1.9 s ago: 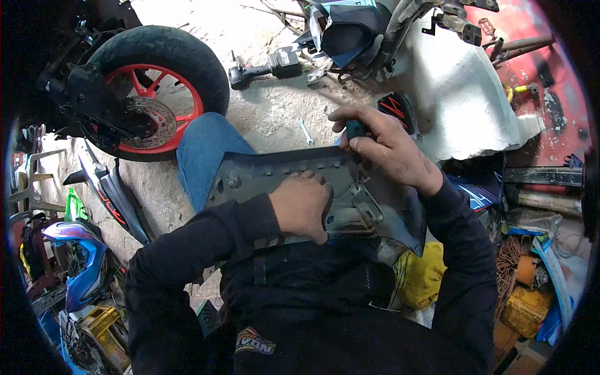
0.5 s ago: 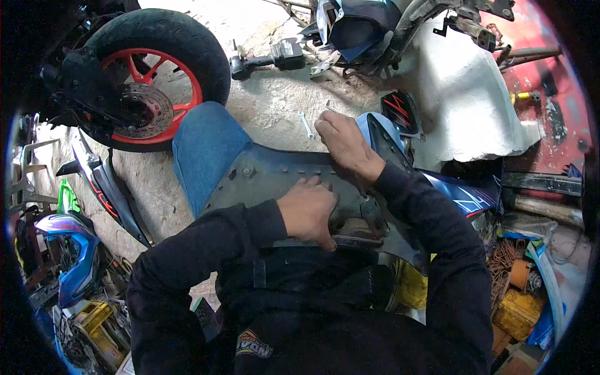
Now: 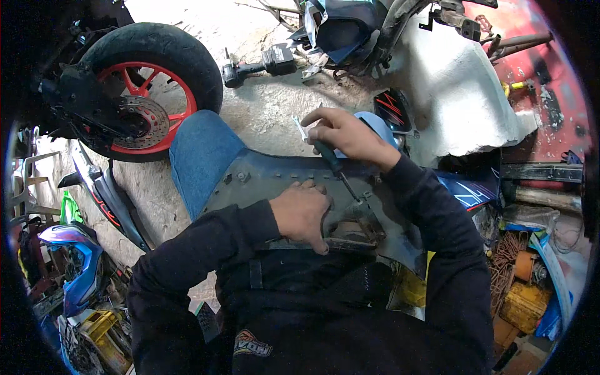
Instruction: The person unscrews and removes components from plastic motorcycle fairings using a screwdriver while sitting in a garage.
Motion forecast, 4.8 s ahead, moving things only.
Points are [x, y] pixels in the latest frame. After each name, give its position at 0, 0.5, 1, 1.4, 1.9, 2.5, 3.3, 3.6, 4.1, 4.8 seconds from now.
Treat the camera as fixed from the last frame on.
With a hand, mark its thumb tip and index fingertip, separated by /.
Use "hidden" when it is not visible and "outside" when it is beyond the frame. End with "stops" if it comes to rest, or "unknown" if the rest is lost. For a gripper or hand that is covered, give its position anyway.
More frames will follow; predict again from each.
dark grey plastic fairing panel: [328, 199] [337, 209] [337, 209] [337, 209] [337, 209] [340, 212] stops
green-handled screwdriver: [335, 166] [349, 164] [353, 166] [353, 170] [355, 163] [353, 166] [377, 193] [376, 198] stops
clear-lens turn signal housing: [342, 230] [345, 235] [345, 235] [345, 235] [345, 235] [345, 235] [359, 232] stops
left hand: [317, 249]/[324, 208] [340, 216]/[339, 187] [361, 180]/[355, 160] [360, 183]/[349, 159] [361, 179]/[352, 154] [364, 185]/[353, 151] [382, 212]/[371, 206] [377, 215]/[364, 208] stops
right hand: [314, 131]/[307, 132] [337, 133]/[328, 122] [337, 142]/[330, 125] [338, 147]/[326, 126] [343, 147]/[338, 120] [344, 151]/[336, 119] [374, 187]/[367, 165] [373, 193]/[365, 171] stops

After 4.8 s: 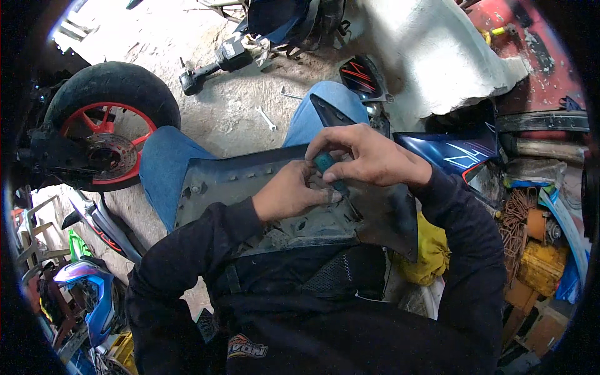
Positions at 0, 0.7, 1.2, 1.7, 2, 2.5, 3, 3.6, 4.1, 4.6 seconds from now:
dark grey plastic fairing panel: [305, 206] [307, 204] [306, 205] [289, 205] [296, 202] [290, 205] [299, 211] [292, 209] [290, 208] [304, 194]
green-handled screwdriver: [336, 183] [335, 188] [330, 199] [328, 195] [334, 188] [339, 182] [335, 182] [321, 176] [327, 191] [358, 166]
clear-lens turn signal housing: [322, 226] [322, 227] [320, 231] [313, 229] [319, 226] [310, 219] [318, 223] [311, 227] [314, 228] [325, 217]
left hand: [337, 202]/[329, 191] [327, 206]/[327, 185] [324, 208]/[323, 186] [328, 209]/[322, 192] [332, 206]/[326, 184] [332, 186]/[338, 152] [336, 193]/[332, 143] [328, 189]/[308, 134] [332, 208]/[317, 145] [306, 244]/[314, 194]
right hand: [328, 178]/[311, 155] [316, 171]/[319, 163] [311, 158]/[314, 163] [312, 172]/[313, 175] [322, 164]/[314, 155] [319, 170]/[310, 156] [319, 168]/[308, 159] [309, 180]/[302, 160] [317, 173]/[302, 164] [352, 130]/[332, 131]

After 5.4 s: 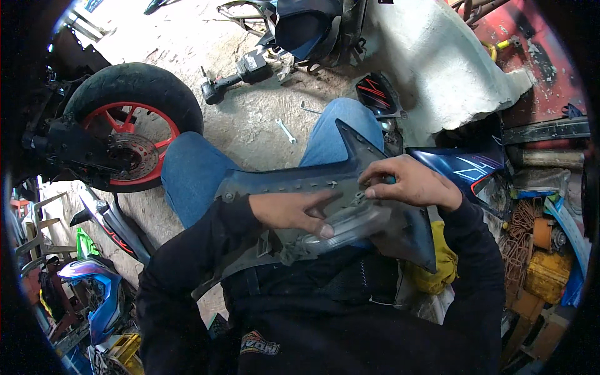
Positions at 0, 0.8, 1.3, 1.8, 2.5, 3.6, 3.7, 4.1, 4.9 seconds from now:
green-handled screwdriver: [388, 180] [406, 180] [404, 184] [402, 154] hidden hidden hidden hidden [360, 127]
clear-lens turn signal housing: [343, 228] [347, 202] [351, 215] [342, 154] [338, 115] [395, 117] [398, 117] [395, 136] hidden
left hand: [331, 237]/[341, 199] [334, 218]/[345, 184] [331, 205]/[336, 193] [308, 146]/[325, 151] [309, 96]/[326, 98] [329, 134]/[336, 119] [331, 137]/[338, 125] [330, 156]/[332, 143] [323, 180]/[328, 173]
right hand: [369, 192]/[365, 180] [392, 207]/[382, 184] [387, 207]/[379, 186] [391, 173]/[377, 124] [384, 120]/[385, 105] [404, 131]/[413, 126] [404, 134]/[413, 127] [397, 122]/[398, 117] [370, 105]/[370, 95]

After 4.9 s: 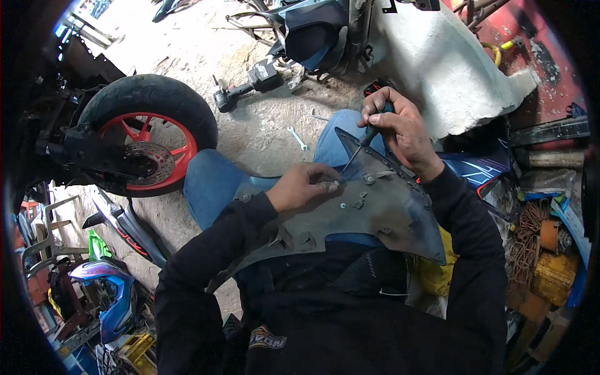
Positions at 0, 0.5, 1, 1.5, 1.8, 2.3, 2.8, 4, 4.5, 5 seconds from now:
green-handled screwdriver: [367, 138] [356, 143] [348, 141] [334, 140] [329, 139] [310, 154] [285, 195] [278, 201] [277, 206] [274, 208]
small silver screw: [337, 184] [334, 183] [329, 173] [317, 174] [315, 174] [305, 195] [300, 240] [307, 237] stops
left hand: [333, 186]/[338, 180] [330, 185]/[333, 179] [324, 182]/[328, 174] [310, 181]/[316, 173] [307, 179]/[314, 174] [295, 202]/[302, 187] [288, 232]/[293, 225] [299, 226]/[296, 198] stops
right hand: [375, 118]/[375, 107] [366, 123]/[369, 110] [357, 117]/[359, 107] [346, 112]/[352, 103] [338, 113]/[345, 103] [302, 134]/[306, 124] [264, 189]/[266, 173] [251, 188]/[248, 173] [248, 194]/[248, 181] [255, 181]/[249, 177]

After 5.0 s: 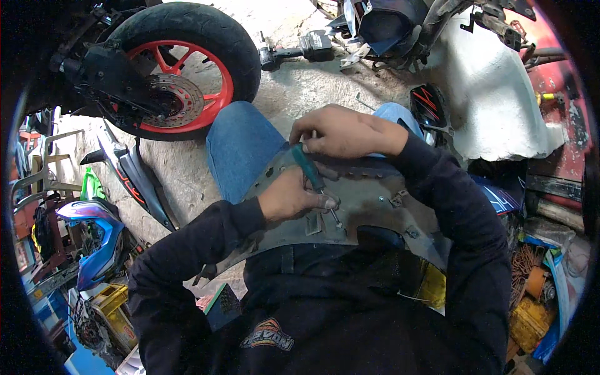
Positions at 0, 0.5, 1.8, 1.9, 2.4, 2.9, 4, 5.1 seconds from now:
dark grey plastic fairing panel: [354, 199] [358, 199] [363, 204] [364, 204] [366, 198] [339, 193] stops
green-handled screwdriver: [316, 181] [324, 180] [326, 190] [327, 189] [337, 167] [358, 141] [394, 143] [405, 153]
small silver screw: [339, 225] [343, 225] [346, 232] [347, 230] [347, 217] [312, 226] stops
small silver screw: [382, 199] [382, 199] [382, 199] [382, 199] [382, 199] [382, 199] [379, 175] [382, 158]
left hand: [334, 205]/[333, 177] [335, 209]/[332, 187] [337, 217]/[346, 180] [337, 214]/[346, 180] [344, 208]/[351, 178] [311, 209]/[315, 195] [345, 167]/[350, 171] [343, 154]/[347, 152]
right hand: [306, 147]/[296, 140] [294, 158]/[301, 149] [310, 166]/[306, 151] [311, 166]/[303, 151] [328, 128]/[325, 119] [351, 97]/[345, 92] [424, 117]/[414, 110] [445, 148]/[435, 140]

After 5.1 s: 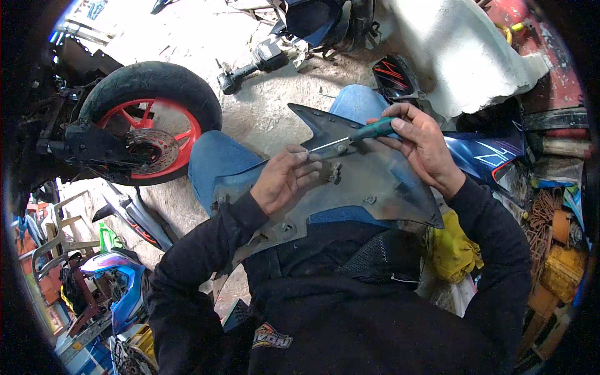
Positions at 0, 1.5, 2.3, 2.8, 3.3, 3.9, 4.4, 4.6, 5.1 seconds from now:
green-handled screwdriver: [356, 136] [295, 154] [304, 154] [303, 155] [304, 158] [305, 158] [308, 159] [308, 159] [335, 107]
small silver screw: [308, 153] [328, 185] [331, 181] [334, 181] [336, 182] [337, 182] [338, 184] [339, 184] [343, 189]
left hand: [302, 155]/[306, 151] [324, 195]/[334, 183] [330, 173]/[328, 172] [334, 179]/[328, 173] [334, 182]/[327, 174] [336, 182]/[330, 176] [335, 182]/[331, 178] [335, 185]/[331, 178] [292, 175]/[301, 161]
right hand: [397, 116]/[387, 111] [277, 140]/[262, 129] [271, 144]/[278, 135] [270, 142]/[269, 135] [270, 148]/[271, 138] [274, 146]/[273, 136] [282, 149]/[279, 133] [284, 148]/[279, 131] [326, 84]/[318, 72]

